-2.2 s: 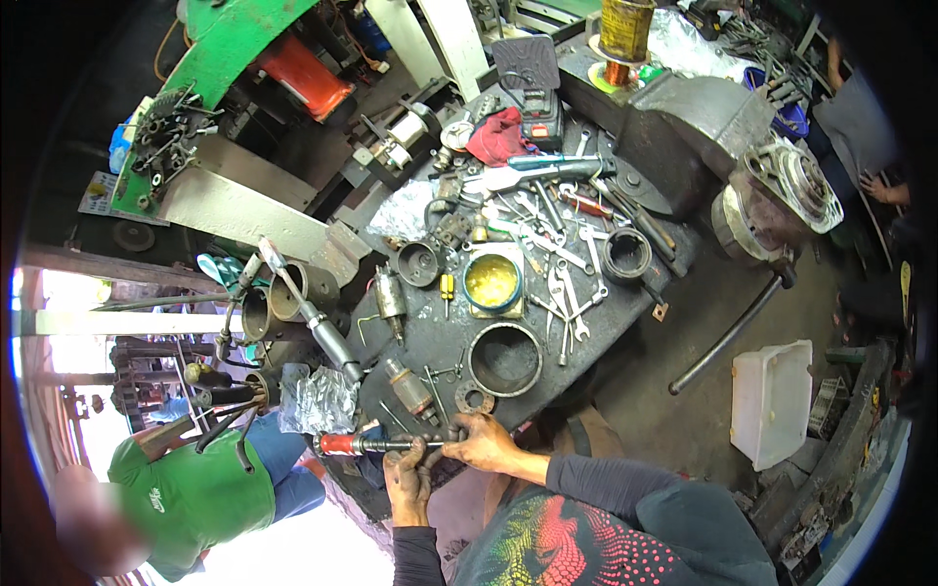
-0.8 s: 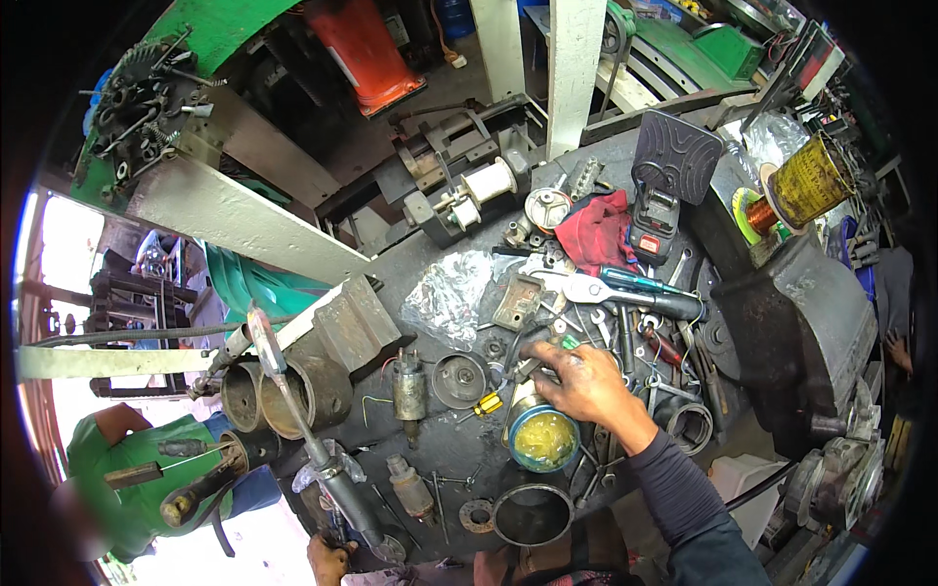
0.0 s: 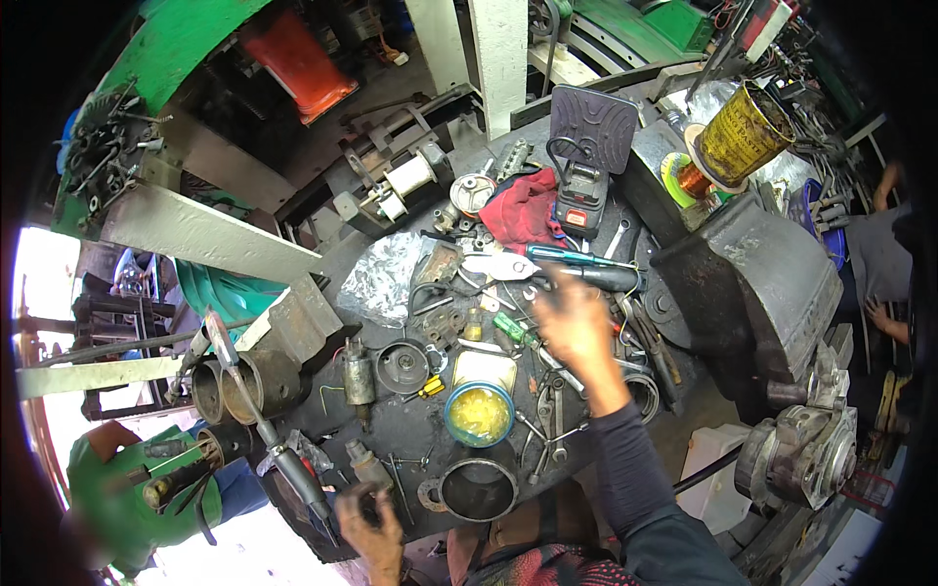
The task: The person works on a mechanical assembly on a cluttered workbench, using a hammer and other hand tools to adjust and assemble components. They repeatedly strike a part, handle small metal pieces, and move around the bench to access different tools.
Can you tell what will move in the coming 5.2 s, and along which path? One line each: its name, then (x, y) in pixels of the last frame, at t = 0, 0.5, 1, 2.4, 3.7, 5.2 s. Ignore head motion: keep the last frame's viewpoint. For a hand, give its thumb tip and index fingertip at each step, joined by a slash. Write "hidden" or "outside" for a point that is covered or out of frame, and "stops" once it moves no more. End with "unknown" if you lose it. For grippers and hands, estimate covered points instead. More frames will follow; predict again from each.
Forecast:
dark round metal part: (368, 507) (412, 390) (405, 386) (458, 255) (444, 556) (436, 579)
small black metal piece: hidden hidden hidden hidden (637, 390) (615, 539)
red rag: (523, 209) (523, 209) (523, 209) (499, 237) stops
large chrome ratchet wrench: (550, 271) (532, 269) (510, 315) (531, 333) stops
teal-handled tool: (569, 256) (560, 252) (491, 295) (517, 311) stops
left hand: (377, 495)/(364, 491) (439, 384)/(427, 363) (437, 373)/(423, 357) (483, 256)/(455, 236) (460, 544)/(454, 532) (439, 575)/(441, 572)
right hand: (532, 300)/(542, 268) (582, 283)/(601, 262) (521, 317)/(527, 317) (619, 425)/(650, 395) (632, 397)/(648, 366) (608, 541)/(609, 540)

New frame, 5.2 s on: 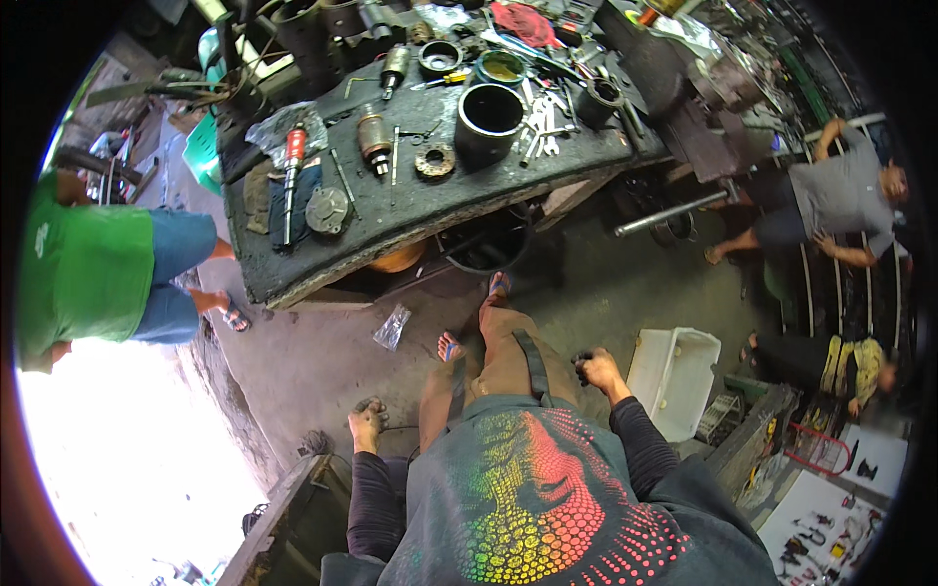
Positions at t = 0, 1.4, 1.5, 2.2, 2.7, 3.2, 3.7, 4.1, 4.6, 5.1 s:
dark round metal part: (371, 409) (467, 381) (466, 381) (476, 369) (450, 350) (401, 228) (399, 210) (398, 196) (405, 190) (288, 267)
small black metal piece: (583, 362) (578, 387) (576, 387) (574, 369) (595, 350) (588, 348) (614, 392) (615, 381) (612, 389) (605, 362)
left hand: (375, 402)/(378, 399) (477, 377)/(476, 378) (478, 378)/(478, 379) (480, 373)/(479, 370) (464, 348)/(454, 344) (417, 233)/(403, 220) (410, 211)/(401, 203) (409, 196)/(397, 191) (415, 187)/(403, 183) (307, 253)/(286, 250)
right hand: (576, 362)/(576, 366) (576, 388)/(572, 388) (572, 388)/(569, 388) (566, 374)/(568, 371) (589, 357)/(588, 355) (582, 352)/(581, 349) (608, 383)/(605, 385) (610, 372)/(607, 373) (608, 381)/(607, 383) (599, 360)/(601, 366)

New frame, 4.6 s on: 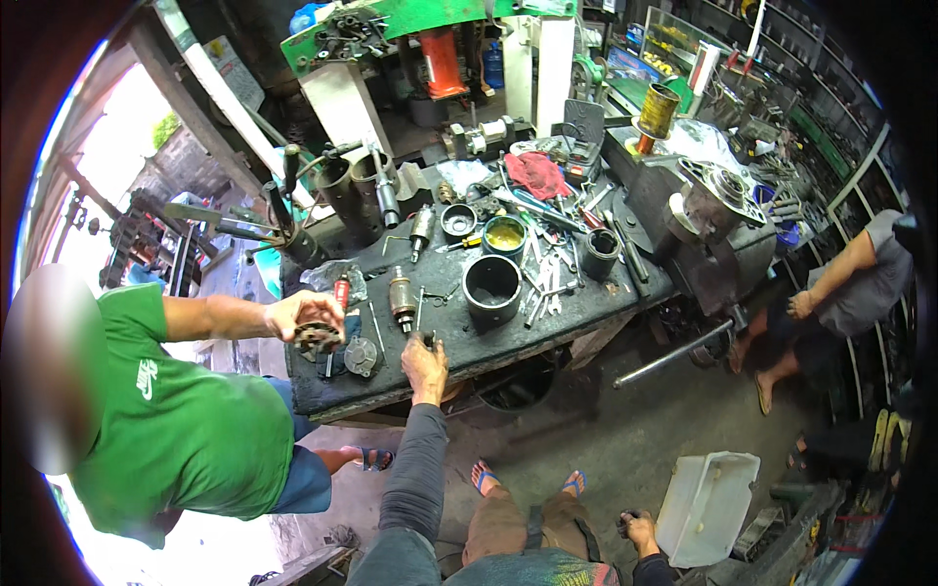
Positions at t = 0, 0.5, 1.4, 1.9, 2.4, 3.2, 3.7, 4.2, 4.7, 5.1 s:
dark round metal part: (429, 343) (326, 395) (510, 447) (583, 407) (755, 322) (735, 212) hidden hidden hidden hidden
small black metal piece: (627, 522) (622, 496) (680, 498) (740, 462) (752, 392) (737, 412) (752, 389) (784, 321) (790, 318) hidden
red and white cardboard box: hidden hidden hidden hidden hidden (757, 143) (757, 143) (757, 143) (751, 137) (777, 156)
left hand: (438, 341)/(428, 337) (341, 389)/(327, 381) (522, 454)/(520, 455) (593, 406)/(593, 409) (759, 334)/(750, 325) (733, 207)/(728, 183) (743, 201)/(746, 183) (789, 170)/(789, 159) (767, 156)/(754, 132) (794, 172)/(787, 150)
right hand: (623, 514)/(623, 515) (615, 495)/(618, 500) (679, 491)/(677, 494) (739, 455)/(736, 456) (747, 390)/(746, 390) (733, 414)/(732, 416) (748, 386)/(745, 391) (780, 317)/(779, 321) (784, 312)/(785, 314) (788, 314)/(786, 314)

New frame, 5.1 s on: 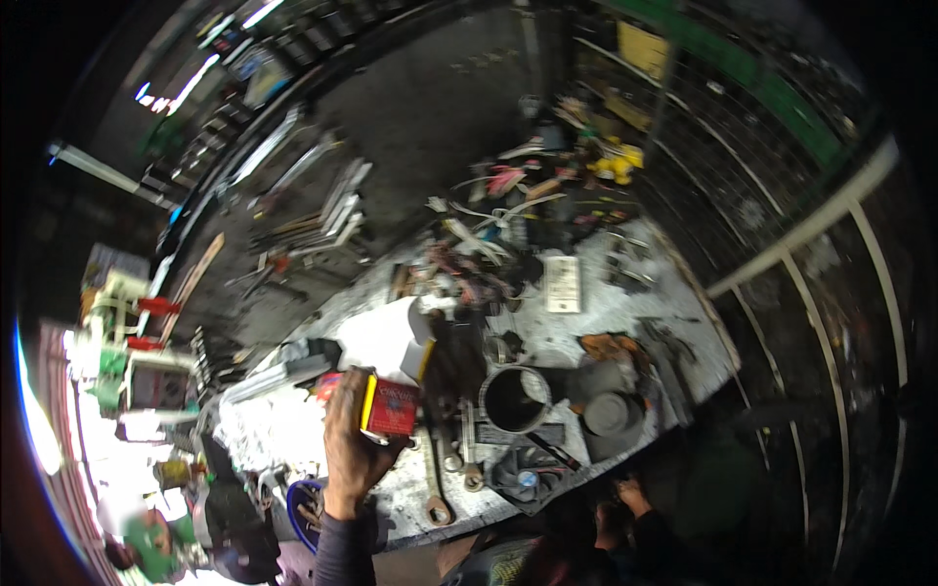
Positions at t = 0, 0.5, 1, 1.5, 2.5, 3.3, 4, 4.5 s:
blue plastic basin of tools: (311, 513) (311, 513) (311, 513) (311, 513) (311, 513) (311, 513) (323, 533) (387, 570)
red and white cardboard box: (378, 369) (334, 515) (301, 441) stops
bunch of long socket wrenches: (398, 359) (398, 359) (398, 359) (386, 351) (407, 358) (410, 376) stops
left hand: (403, 426)/(365, 375) (366, 545)/(324, 512) (310, 474)/(294, 446) (389, 393)/(381, 387) (431, 391)/(417, 385) (317, 560)/(317, 562) (314, 537)/(305, 518) (374, 585)/(356, 545)
right hand: (613, 481)/(611, 480) (622, 466)/(620, 465) (628, 471)/(626, 469) (631, 465)/(629, 464) (641, 456)/(638, 453) (635, 512)/(635, 504) (396, 538)/(412, 501) (478, 580)/(514, 537)

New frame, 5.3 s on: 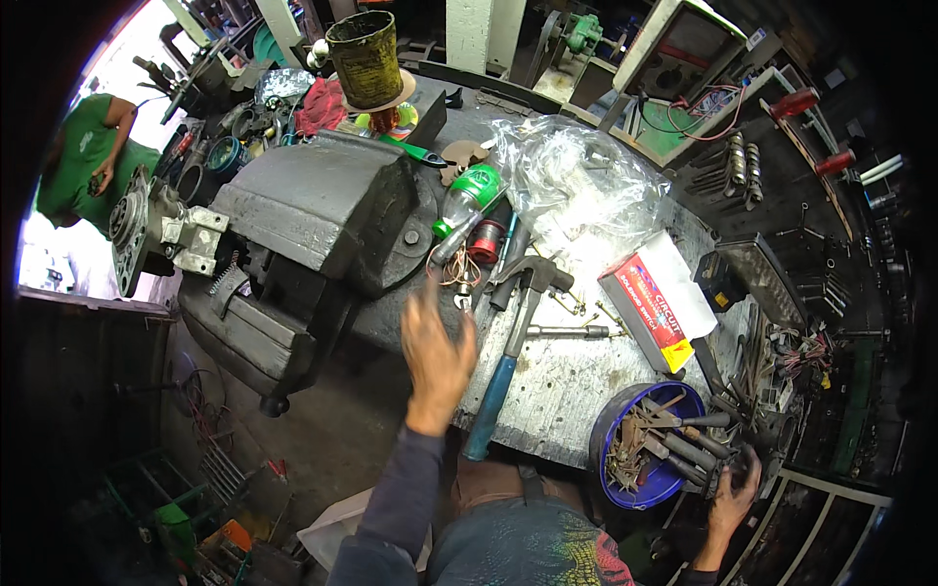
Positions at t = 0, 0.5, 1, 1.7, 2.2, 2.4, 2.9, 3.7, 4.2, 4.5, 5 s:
small black metal piece: (737, 467) (623, 368) hidden hidden hidden hidden hidden (613, 432) hidden hidden hidden
blue-handled claw hammer: (510, 355) (510, 355) (510, 355) (510, 355) (510, 355) (510, 355) (510, 355) (503, 366) (611, 461) (577, 539) (422, 492)
green plastic bottle: (467, 198) (473, 184) (530, 170) (524, 136) (533, 108) stops
clear-handled screwdriver: (456, 237) (445, 207) (589, 210) (523, 54) (537, 47) (496, 46) (545, 194) hidden hidden hidden hidden
clear plastic bag: (579, 183) (579, 183) (606, 169) (637, 190) stops
black-handled pliers: hidden hidden hidden hidden (540, 248) (539, 269) (603, 278) stops
tangle of copper wire: (457, 270) (457, 270) (487, 217) (532, 141) (531, 126) (532, 128) (547, 247) hidden hidden hidden hidden
left hand: (480, 322)/(449, 277) (458, 224)/(443, 202) (575, 238)/(554, 184) (531, 80)/(508, 66) (551, 70)/(526, 45) (530, 75)/(506, 64) (533, 220)/(522, 188) (501, 440)/(497, 422) (523, 503)/(534, 472) (486, 569)/(512, 524) (267, 451)/(271, 420)
right hand: (724, 472)/(744, 449) (611, 376)/(614, 347) (592, 247)/(607, 208) (646, 251)/(655, 230) (552, 254)/(546, 234) (565, 264)/(564, 257) (642, 291)/(647, 280) (601, 428)/(605, 423) (613, 485)/(611, 446) (558, 550)/(549, 541) (384, 486)/(390, 487)

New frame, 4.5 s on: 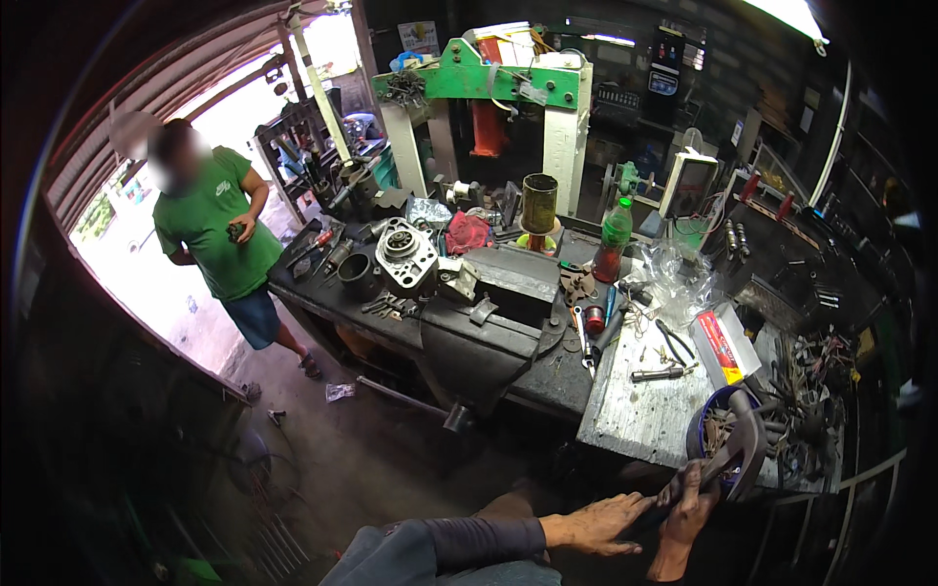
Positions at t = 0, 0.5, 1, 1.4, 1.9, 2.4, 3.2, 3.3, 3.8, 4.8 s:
dark round metal part: hidden hidden (324, 409) (324, 406) hidden hidden (233, 420) (217, 400) (210, 362) (205, 309)
blue-handled claw hammer: (703, 472) (598, 448) (582, 389) (564, 373) (567, 385) (583, 370) (321, 406) (332, 409) (290, 369) hidden
left hand: (635, 544)/(651, 496) (425, 478)/(425, 458) (332, 415)/(333, 416) (330, 410)/(333, 412) (348, 418)/(348, 421) (330, 448)/(330, 453) (237, 411)/(240, 413) (220, 393)/(223, 394) (193, 350)/(196, 352) (206, 306)/(210, 308)
right hand: (697, 463)/(687, 468) (569, 456)/(571, 461) (570, 362)/(573, 367) (562, 346)/(567, 351) (559, 365)/(570, 367) (564, 361)/(574, 364) (325, 421)/(342, 420) (336, 425)/(347, 425) (296, 379)/(304, 382) (281, 376)/(288, 378)

